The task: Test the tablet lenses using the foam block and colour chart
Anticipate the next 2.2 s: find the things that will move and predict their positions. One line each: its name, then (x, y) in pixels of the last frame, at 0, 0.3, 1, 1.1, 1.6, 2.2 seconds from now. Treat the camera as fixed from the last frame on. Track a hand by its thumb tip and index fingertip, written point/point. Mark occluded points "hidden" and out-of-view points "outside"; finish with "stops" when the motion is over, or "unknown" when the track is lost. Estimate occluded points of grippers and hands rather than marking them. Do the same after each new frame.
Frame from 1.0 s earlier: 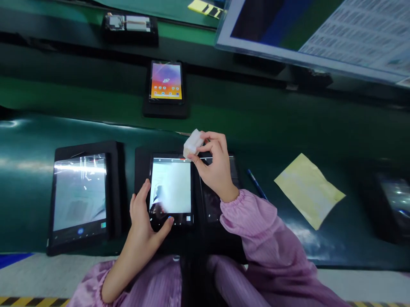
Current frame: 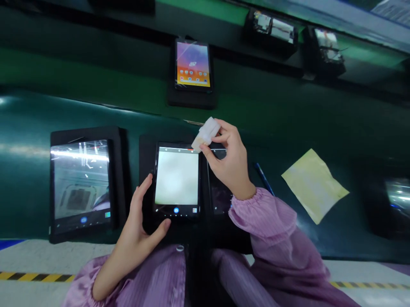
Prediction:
white foam block: (206, 135) (161, 126) (85, 118) (84, 118) stops
black tablet on foam tray: (81, 185) (81, 185) (80, 178) stops
left hand: (164, 215)/(150, 180) (69, 207)/(27, 187) (89, 205)/(45, 177) stops
right hand: (205, 145)/(215, 143) (164, 142)/(166, 125) (96, 132)/(75, 122) (95, 133)/(75, 122) (88, 132)/(73, 121) (89, 134)/(76, 122)

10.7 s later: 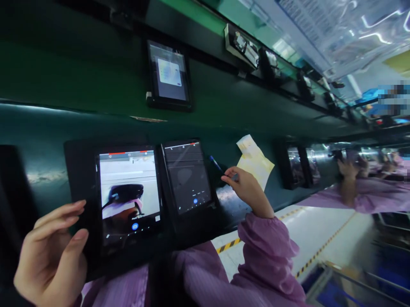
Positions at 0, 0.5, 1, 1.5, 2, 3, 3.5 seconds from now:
black tablet on foam tray: (129, 194) (129, 194) (129, 185) (128, 182) stops
blue pen: (223, 170) (178, 192) (152, 199) (139, 199) (141, 198) (147, 196) (149, 196)
left hand: (80, 219)/(74, 225) (104, 214)/(91, 200) (100, 217)/(98, 196) (92, 222)/(97, 198) (93, 222)/(98, 197) (98, 220)/(97, 198) (99, 218)/(96, 198)
right hand: (222, 175)/(227, 175) (187, 169)/(169, 190) (132, 195)/(148, 204) (130, 194)/(142, 205) (130, 195)/(142, 205) (132, 196)/(145, 205) (132, 196)/(147, 204)

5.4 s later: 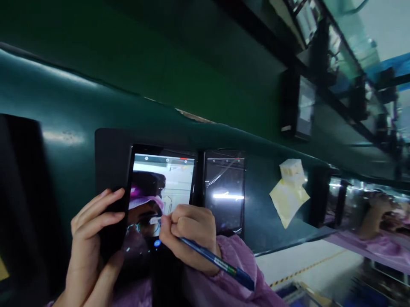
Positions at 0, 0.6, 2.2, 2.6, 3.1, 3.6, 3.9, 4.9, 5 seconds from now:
black tablet on foam tray: (160, 201) (160, 195) (160, 193) (160, 192) (161, 192) (159, 198) (159, 204) (161, 209) (163, 210)
blue pen: (211, 258) (213, 255) (214, 254) (215, 254) (217, 255) (279, 277) (205, 203) (204, 198) (201, 194)
left hand: (120, 232)/(121, 220) (118, 236)/(121, 219) (127, 244)/(127, 212) (137, 241)/(137, 201) (147, 239)/(140, 195) (151, 240)/(137, 196) (151, 239)/(135, 198) (152, 241)/(134, 201) (151, 243)/(132, 202)
right hand: (165, 215)/(182, 240) (164, 212)/(179, 235) (165, 214)/(180, 238) (167, 211)/(181, 237) (166, 210)/(180, 237) (226, 211)/(203, 214) (218, 183)/(192, 161) (230, 186)/(197, 170) (228, 182)/(194, 165)

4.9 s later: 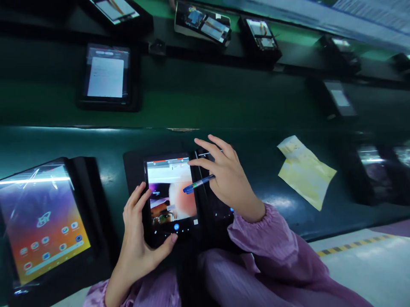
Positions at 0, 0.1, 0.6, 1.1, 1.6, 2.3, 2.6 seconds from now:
blue pen: (201, 182) (198, 180) (190, 185) (169, 189) (169, 189) (215, 175) (270, 154)
left hand: (171, 224)/(151, 189) (170, 225)/(150, 190) (166, 228)/(144, 196) (159, 240)/(125, 215) (151, 243)/(124, 213) (150, 245)/(138, 224) (151, 238)/(138, 218)
right hand: (218, 169)/(190, 164) (216, 167)/(188, 161) (210, 168)/(179, 161) (187, 169)/(159, 165) (189, 169)/(160, 166) (232, 166)/(202, 148) (270, 156)/(269, 145)

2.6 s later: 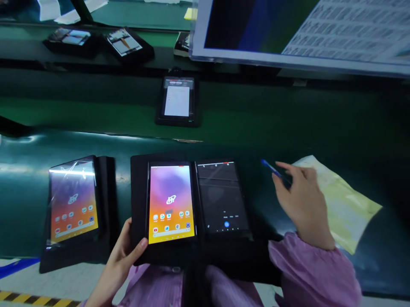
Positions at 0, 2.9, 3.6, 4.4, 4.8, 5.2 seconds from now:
black tablet on foam tray: (170, 202) (234, 109) (244, 113) (221, 156) (154, 195) (148, 207)
black tablet on foam tray: (73, 201) (73, 201) (73, 201) (77, 198) (81, 197) (68, 211)
left hand: (145, 233)/(139, 215) (155, 152)/(154, 143) (100, 140)/(103, 121) (67, 219)/(38, 205) (93, 211)/(39, 202) (109, 231)/(95, 203)
right hand: (274, 174)/(275, 163) (243, 117)/(243, 118) (261, 103)/(257, 107) (248, 157)/(246, 150) (176, 203)/(186, 181) (204, 235)/(201, 202)

